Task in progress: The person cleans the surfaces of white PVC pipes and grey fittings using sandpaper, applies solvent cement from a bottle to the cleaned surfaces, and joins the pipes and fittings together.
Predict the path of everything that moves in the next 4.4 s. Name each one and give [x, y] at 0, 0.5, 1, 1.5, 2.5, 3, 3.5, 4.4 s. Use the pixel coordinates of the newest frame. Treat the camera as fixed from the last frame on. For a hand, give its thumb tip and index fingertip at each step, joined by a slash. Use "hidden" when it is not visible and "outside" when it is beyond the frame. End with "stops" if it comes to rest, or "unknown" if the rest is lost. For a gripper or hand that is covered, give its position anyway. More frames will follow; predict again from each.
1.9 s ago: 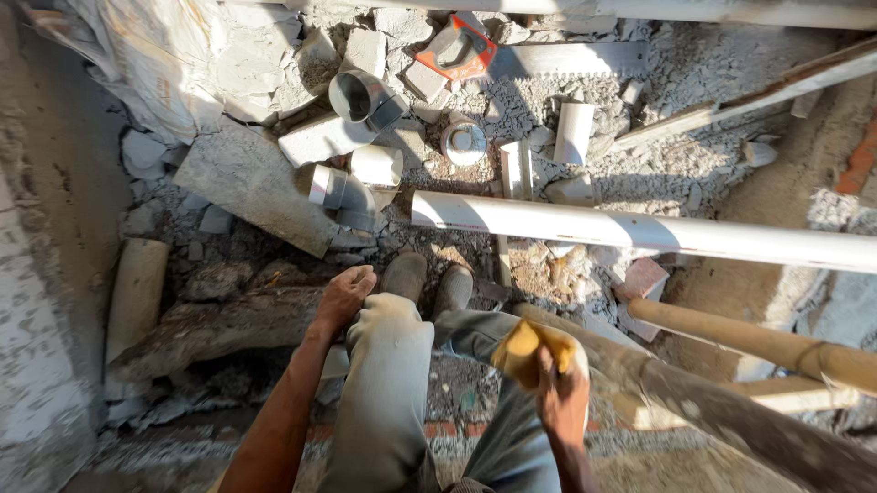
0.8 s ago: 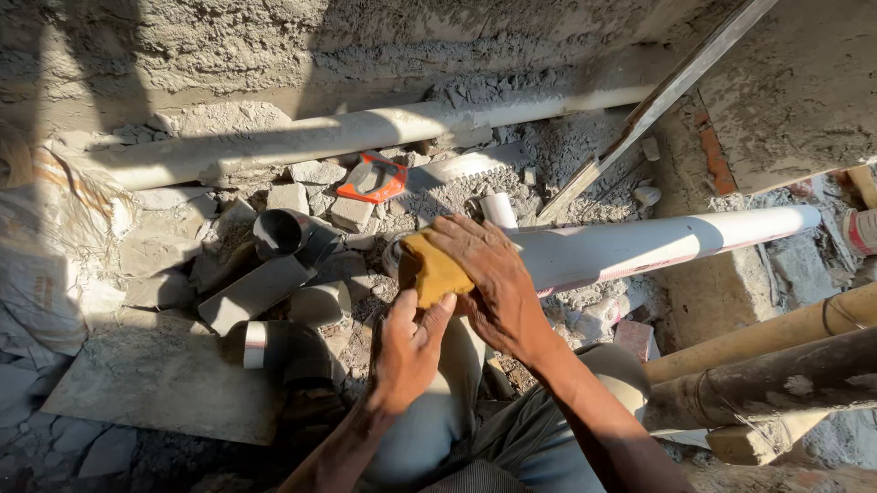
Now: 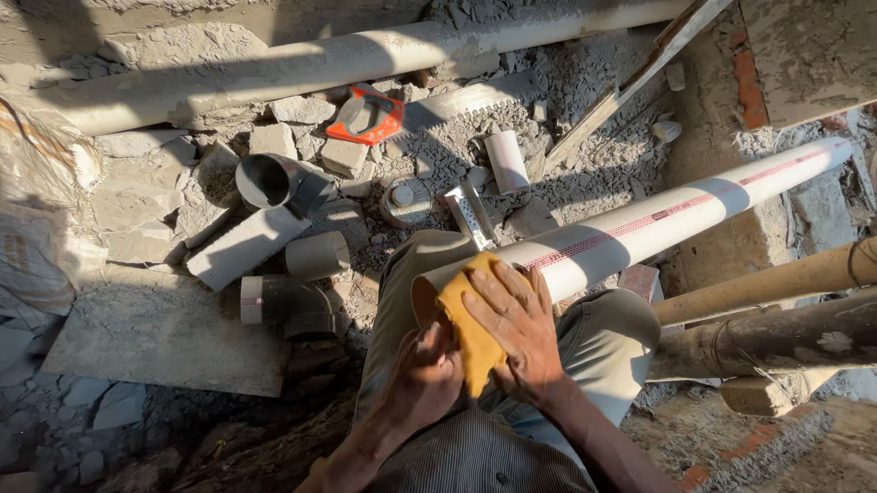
yellow sandpaper sheet: [473, 322] [456, 306] [456, 291] [488, 357] [589, 307] [414, 256] [403, 202] hidden
long white PVC pipe: [651, 226] [645, 220] [645, 220] [620, 232] [651, 234] stops
grey elbow fitting with white pipe stub: [289, 305] [289, 305] [289, 305] [289, 305] [280, 307] [255, 257] [255, 232] [286, 206]
left hand: [468, 347]/[463, 325] [458, 345]/[457, 338] [438, 344]/[445, 335] [465, 357]/[461, 365] [254, 306]/[244, 310] [242, 336]/[217, 282] [280, 327]/[223, 271] [323, 289]/[311, 266]
right hand: [484, 328]/[473, 294] [460, 331]/[456, 286] [469, 315]/[458, 277] [482, 378]/[485, 347] [600, 328]/[581, 301] [435, 260]/[420, 250] [391, 265]/[361, 230] [424, 258]/[408, 220]

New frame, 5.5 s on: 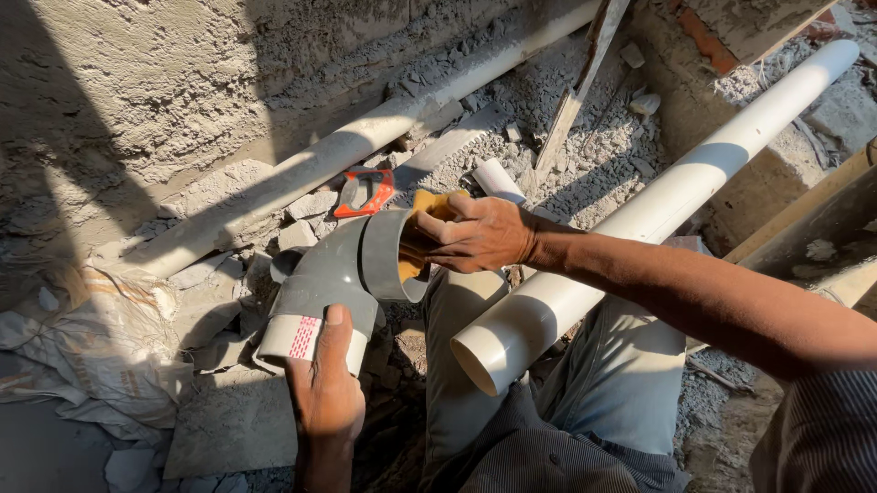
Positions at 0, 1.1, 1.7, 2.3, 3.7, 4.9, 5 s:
yellow sandpaper sheet: [426, 223] [466, 237] [646, 168] [454, 235] hidden [519, 247] [519, 247]
long white PVC pipe: [671, 199] [671, 199] [671, 199] [671, 199] [671, 199] [668, 227] [666, 213]
grey elbow fitting with white pipe stub: [340, 285] [391, 252] [345, 273] [366, 249] [340, 261] [352, 334] [355, 329]
left hand: [330, 325]/[328, 306] [393, 300]/[354, 260] [310, 315]/[296, 290] [354, 297]/[340, 273] [325, 342]/[288, 317] [385, 394]/[373, 376] [391, 387]/[373, 362]
right hand: [434, 258]/[410, 242] [458, 294]/[441, 270] [627, 204]/[624, 176] [455, 281]/[431, 254] [468, 282]/[445, 258] [562, 345]/[520, 297] [560, 342]/[518, 280]

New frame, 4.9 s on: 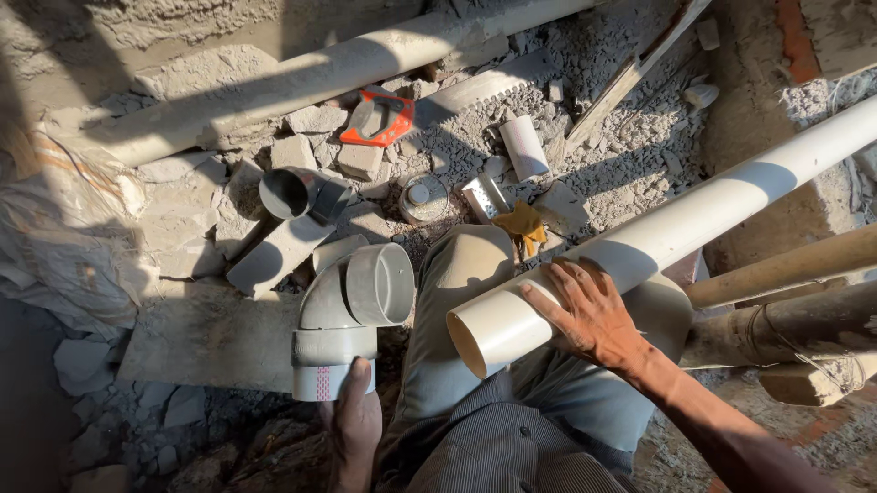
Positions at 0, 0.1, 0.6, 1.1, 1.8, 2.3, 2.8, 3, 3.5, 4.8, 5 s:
long white PVC pipe: [678, 226] [683, 211] [713, 157] [726, 170] [717, 170] [718, 195] [825, 224] [825, 224] [769, 204] [742, 207] [743, 204]
grey elbow fitting with white pipe stub: [345, 315] [348, 314] [376, 306] [379, 313] [379, 318] [375, 315] [458, 264] [550, 305] [599, 236] [606, 239] [609, 237]
left hand: [368, 369]/[356, 349] [378, 365]/[359, 336] [439, 336]/[418, 307] [435, 330]/[412, 303] [426, 328]/[405, 304] [419, 354]/[403, 335] [466, 322]/[440, 294] [544, 361]/[531, 296] [479, 325]/[462, 267] [460, 348]/[436, 289] [461, 347]/[436, 288]
right hand: [552, 333]/[523, 283] [552, 329]/[523, 264] [524, 241]/[509, 184] [515, 265]/[497, 191] [514, 272]/[486, 203] [513, 307]/[484, 246] [545, 371]/[528, 223] [614, 341]/[533, 232] [622, 293]/[579, 233] [609, 290]/[579, 240] [612, 291]/[582, 237]

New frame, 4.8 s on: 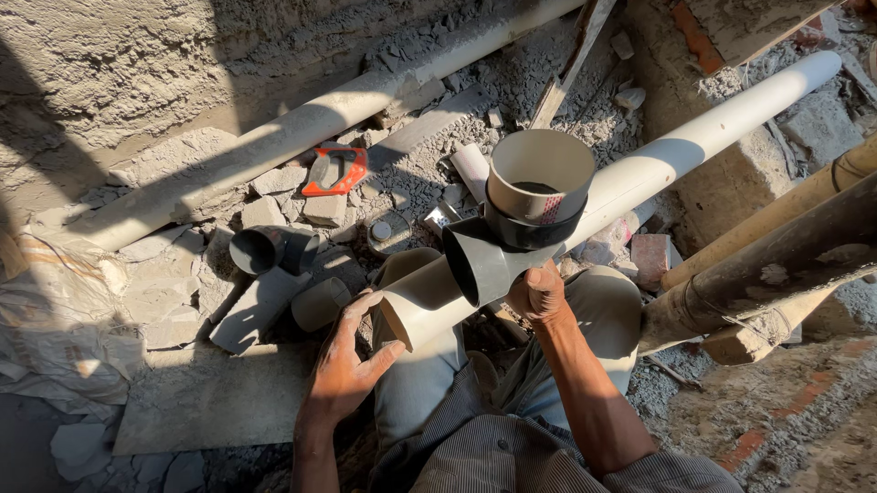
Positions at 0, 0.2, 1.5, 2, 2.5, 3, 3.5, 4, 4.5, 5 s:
long white PVC pipe: [637, 178] [637, 175] [649, 182] [646, 182] [646, 181] [644, 183] [648, 179] [606, 207] [606, 207] [603, 224]
grey elbow fitting with white pipe stub: [523, 226] [522, 224] [537, 225] [534, 226] [528, 227] [530, 226] [531, 225] [359, 360] [196, 391] [238, 358]
left hand: [399, 345]/[373, 293] [399, 345]/[374, 293] [415, 349]/[392, 294] [415, 351]/[391, 295] [415, 352]/[392, 295] [417, 353]/[393, 294] [416, 345]/[393, 286] [369, 422]/[319, 339] [318, 400]/[270, 382] [267, 402]/[260, 372]
right hand: [531, 273]/[503, 231] [532, 272]/[504, 228] [555, 274]/[529, 235] [554, 273]/[529, 239] [554, 273]/[526, 233] [555, 274]/[528, 236] [557, 273]/[531, 233] [475, 390]/[435, 292] [390, 345]/[351, 289] [432, 349]/[405, 261]

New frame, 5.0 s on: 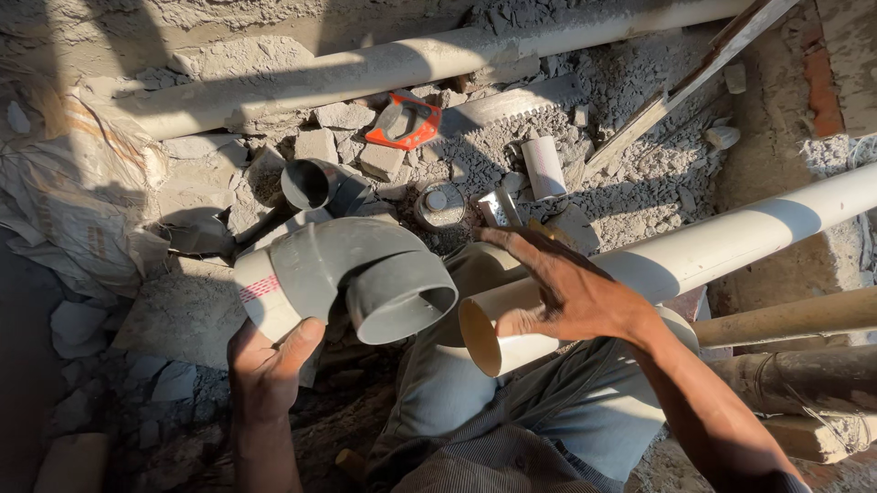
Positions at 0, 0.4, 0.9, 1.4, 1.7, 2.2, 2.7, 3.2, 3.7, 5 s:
long white PVC pipe: [692, 256] [646, 280] [644, 300] stops
grey elbow fitting with white pipe stub: [349, 278] [256, 264] [266, 299] [363, 291] [354, 267] [354, 267] [354, 267] [354, 267] [354, 267] [367, 277]
solvent cement cap with applicator: [436, 200] [436, 200] [436, 200] [431, 203] [435, 201] [432, 201] [433, 201] [431, 204] [427, 201] [460, 188]
left hand: [312, 324]/[307, 289] [249, 318]/[241, 286] [265, 332]/[252, 327] [402, 258]/[405, 225] [414, 248]/[420, 236] [413, 250]/[415, 229] [417, 251]/[400, 238] [416, 238]/[413, 197] [420, 230]/[411, 190] [404, 295]/[391, 284]
right hand: [501, 327]/[489, 226] [474, 415]/[435, 345] [425, 203]/[436, 193] [424, 208]/[454, 205] [426, 204]/[453, 193] [423, 207]/[447, 186] [424, 206]/[455, 180] [422, 205]/[441, 202] [432, 213]/[423, 196] [455, 192]/[456, 175]

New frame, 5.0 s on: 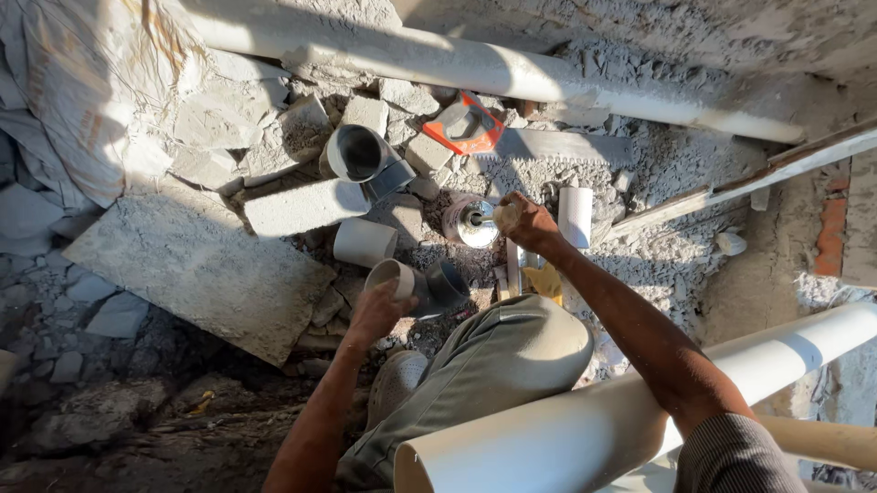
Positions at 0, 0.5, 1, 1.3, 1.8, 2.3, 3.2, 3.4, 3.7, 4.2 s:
grey elbow fitting with white pipe stub: [422, 289] [474, 275] [585, 267] [600, 263] [591, 256] [637, 285] [606, 321] [626, 333] [608, 340] [556, 300]
solvent cement cap with applicator: [504, 216] [523, 219] [582, 221] [592, 240] [626, 232] [611, 294] [634, 280] [597, 277] [588, 341] [602, 292]
left hand: [416, 306]/[403, 290] [374, 288]/[364, 269] [376, 282]/[378, 264] [380, 282]/[373, 263] [341, 289]/[365, 267] [378, 296]/[382, 265] [350, 311]/[359, 255] [353, 315]/[368, 271] [352, 313]/[358, 273] [350, 299]/[336, 240]
right hand: [497, 219]/[503, 202] [523, 226]/[527, 203] [594, 237]/[585, 211] [596, 280]/[608, 226] [609, 302]/[636, 228] [626, 340]/[623, 276] [634, 333]/[615, 301] [610, 334]/[584, 296] [599, 386]/[589, 320] [613, 337]/[620, 293]

